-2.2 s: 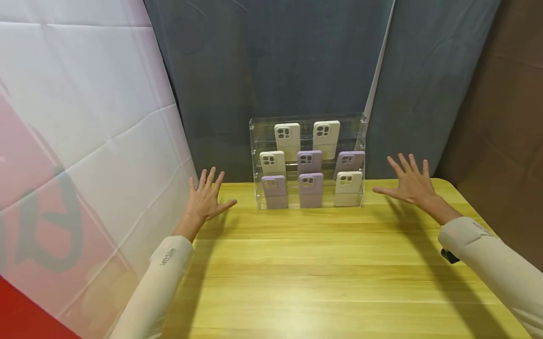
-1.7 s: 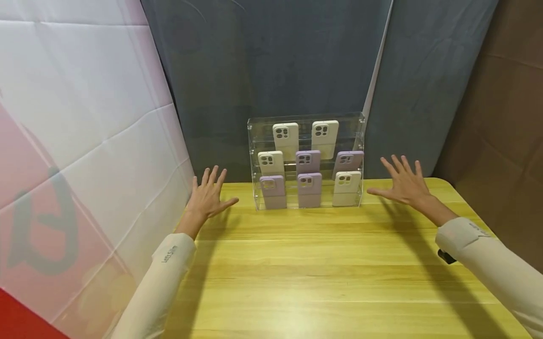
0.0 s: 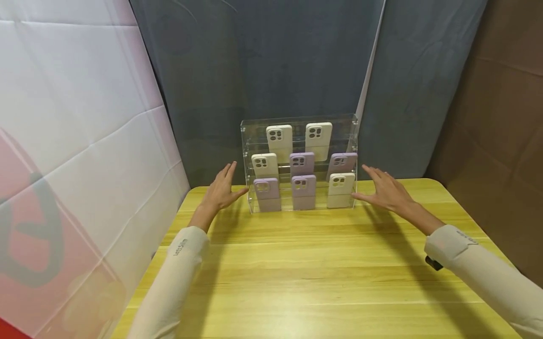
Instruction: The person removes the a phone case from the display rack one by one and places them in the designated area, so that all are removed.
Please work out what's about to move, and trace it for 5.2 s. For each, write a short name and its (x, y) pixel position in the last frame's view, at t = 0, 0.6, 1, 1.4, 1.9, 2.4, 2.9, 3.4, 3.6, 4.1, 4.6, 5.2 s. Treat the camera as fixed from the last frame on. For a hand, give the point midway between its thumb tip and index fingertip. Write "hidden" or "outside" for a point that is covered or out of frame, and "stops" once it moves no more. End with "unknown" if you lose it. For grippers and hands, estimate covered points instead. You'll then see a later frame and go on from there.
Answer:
white phone case: (340, 190) (340, 190) (340, 190) (340, 190) (340, 190) (340, 189) (342, 188) (343, 180) (344, 177) (345, 172) (340, 177) (323, 190)
right hand: (346, 181) (343, 179) (341, 179) (338, 179) (339, 177) (338, 176) (340, 173) (343, 165) (344, 162) (347, 156) (341, 159) (323, 171)

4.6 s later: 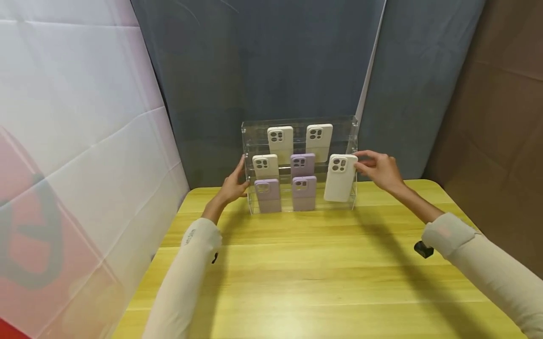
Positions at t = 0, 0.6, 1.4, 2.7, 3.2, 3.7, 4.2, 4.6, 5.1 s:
white phone case: (340, 178) (324, 191) (297, 204) (264, 220) (255, 226) (247, 232) (244, 235) (240, 237) (238, 238)
right hand: (341, 160) (323, 172) (296, 184) (264, 198) (254, 204) (246, 209) (244, 214) (241, 215) (240, 217)

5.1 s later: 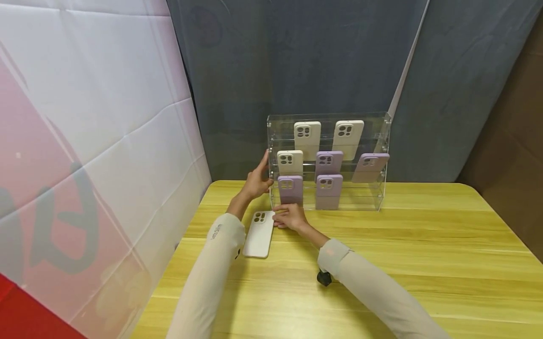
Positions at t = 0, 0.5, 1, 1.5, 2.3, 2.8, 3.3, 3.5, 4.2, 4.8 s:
right hand: (261, 213) (262, 213) (264, 213) (268, 210) (282, 209) (290, 207) (300, 207) (305, 206) (321, 203) (335, 192)

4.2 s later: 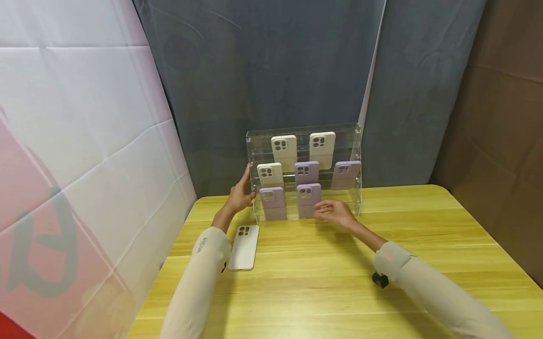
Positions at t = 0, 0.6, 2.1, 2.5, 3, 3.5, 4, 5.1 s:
purple phone case: (309, 201) (309, 201) (308, 199) (307, 193) (306, 188) (302, 191) (295, 206) (277, 228)
right hand: (303, 211) (315, 199) (306, 187) (306, 182) (305, 175) (301, 175) (292, 186) (276, 208)

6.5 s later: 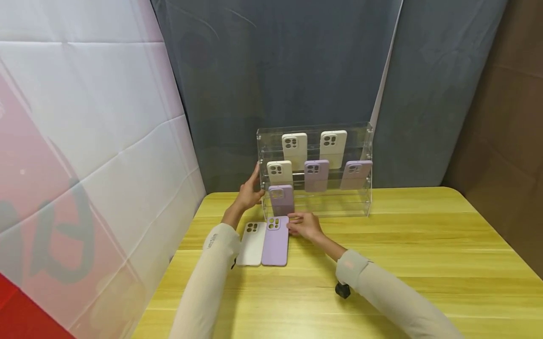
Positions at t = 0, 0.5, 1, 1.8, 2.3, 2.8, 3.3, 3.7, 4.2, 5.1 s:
right hand: (275, 221) (277, 223) (276, 223) (274, 225) (277, 223) (285, 214) (289, 204) (284, 196) (280, 192) (285, 188)

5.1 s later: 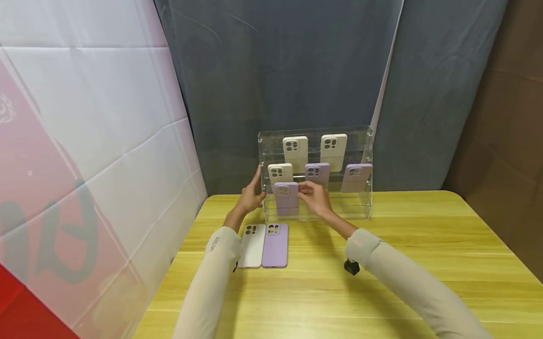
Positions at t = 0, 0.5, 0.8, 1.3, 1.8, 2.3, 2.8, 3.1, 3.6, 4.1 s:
purple phone case: (287, 199) (292, 195) (294, 193) (295, 193) (296, 200) (299, 214) (303, 229) (302, 233) (301, 237) (300, 240)
right hand: (285, 190) (291, 186) (292, 186) (294, 184) (296, 188) (298, 197) (300, 209) (301, 213) (299, 218) (297, 223)

